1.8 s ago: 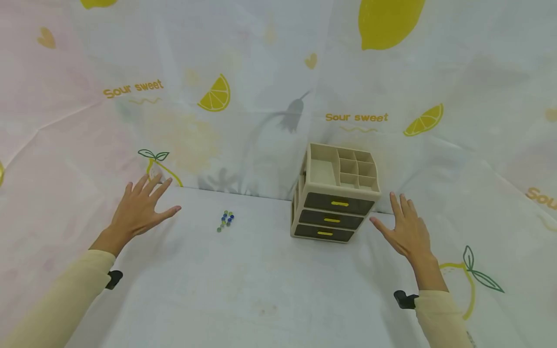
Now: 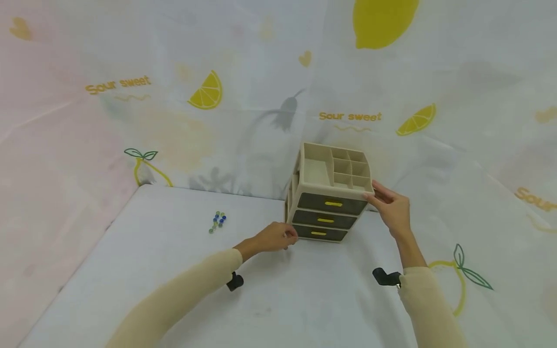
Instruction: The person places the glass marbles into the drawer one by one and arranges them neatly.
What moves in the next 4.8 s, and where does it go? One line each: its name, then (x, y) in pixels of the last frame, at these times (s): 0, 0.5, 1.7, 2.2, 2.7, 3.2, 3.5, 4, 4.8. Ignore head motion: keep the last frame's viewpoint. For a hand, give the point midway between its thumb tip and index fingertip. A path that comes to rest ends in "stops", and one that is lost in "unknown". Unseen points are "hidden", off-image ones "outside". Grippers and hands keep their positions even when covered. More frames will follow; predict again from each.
translucent gray drawer with yellow handle: (325, 220) (325, 220) (327, 223) (326, 223) (325, 225) (327, 230) (328, 236) (329, 243) (329, 242)
left hand: (293, 240) (320, 229) (323, 223) (323, 225) (322, 230) (324, 242) (324, 252) (337, 276) (328, 258)

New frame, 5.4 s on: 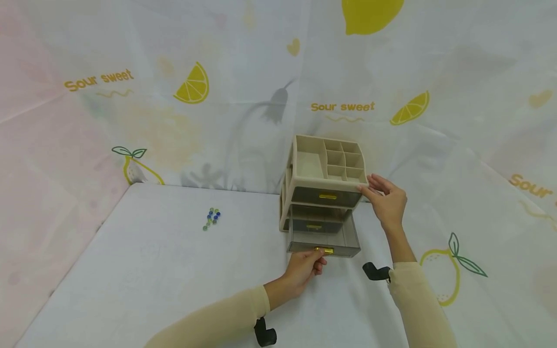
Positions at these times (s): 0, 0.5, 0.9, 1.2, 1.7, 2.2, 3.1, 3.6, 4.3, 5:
pale green glass marble: (205, 228) (205, 228) (205, 228) (205, 228) (204, 227) (203, 226) (204, 222) (205, 220) (229, 221) (265, 224)
left hand: (322, 255) (308, 268) (278, 263) (247, 246) (205, 227) (200, 228) (197, 225) (199, 220) (225, 222) (262, 225)

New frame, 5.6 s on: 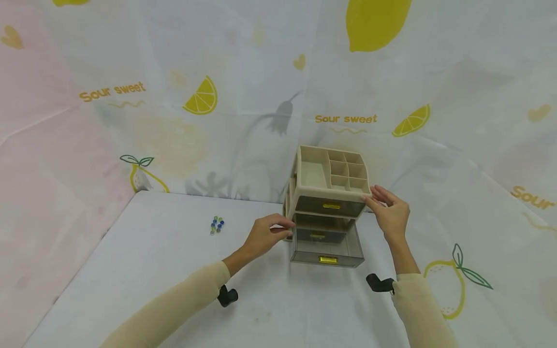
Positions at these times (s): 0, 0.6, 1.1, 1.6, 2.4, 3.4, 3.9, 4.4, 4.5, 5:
pale green glass marble: (293, 229) (308, 235) (311, 242) (309, 250) hidden hidden hidden hidden hidden hidden
left hand: (288, 230) (303, 238) (308, 246) (301, 252) (296, 250) (294, 249) (296, 252) (307, 247) (305, 242) (269, 221)

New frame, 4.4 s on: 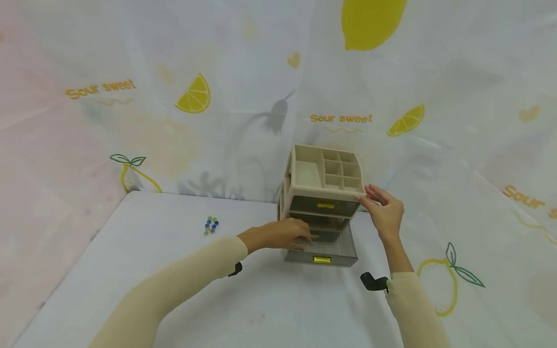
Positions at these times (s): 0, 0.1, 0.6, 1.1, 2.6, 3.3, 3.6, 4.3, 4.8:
dark green glass marble: (210, 218) (210, 218) (210, 218) hidden (211, 218) (209, 215) (210, 212) (214, 205) (230, 204)
left hand: (303, 247) (301, 242) (264, 221) (231, 208) (208, 217) (203, 217) (202, 216) (208, 205) (224, 204)

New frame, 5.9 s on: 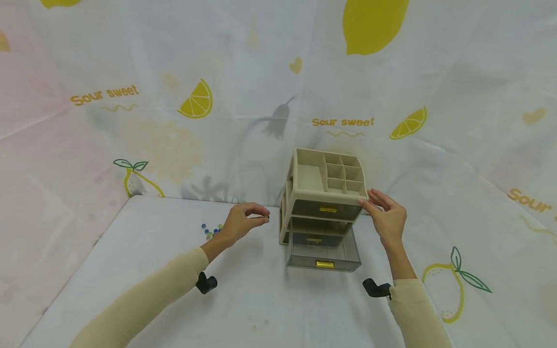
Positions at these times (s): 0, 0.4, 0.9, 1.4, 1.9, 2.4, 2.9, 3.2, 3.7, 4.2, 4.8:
dark green glass marble: (268, 217) (281, 221) (295, 227) (304, 238) (308, 249) (307, 254) hidden hidden hidden hidden hidden
left hand: (263, 218) (276, 222) (289, 229) (299, 240) (304, 254) (302, 258) (294, 254) (294, 255) (293, 253) (293, 254) (303, 253)

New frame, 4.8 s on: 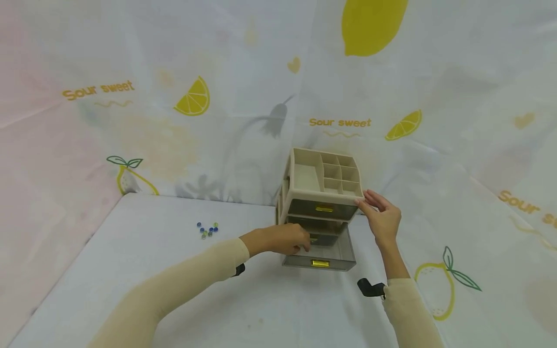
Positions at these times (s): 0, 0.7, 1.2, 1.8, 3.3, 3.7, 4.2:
left hand: (299, 252) (257, 226) (223, 219) (198, 223) (198, 228) stops

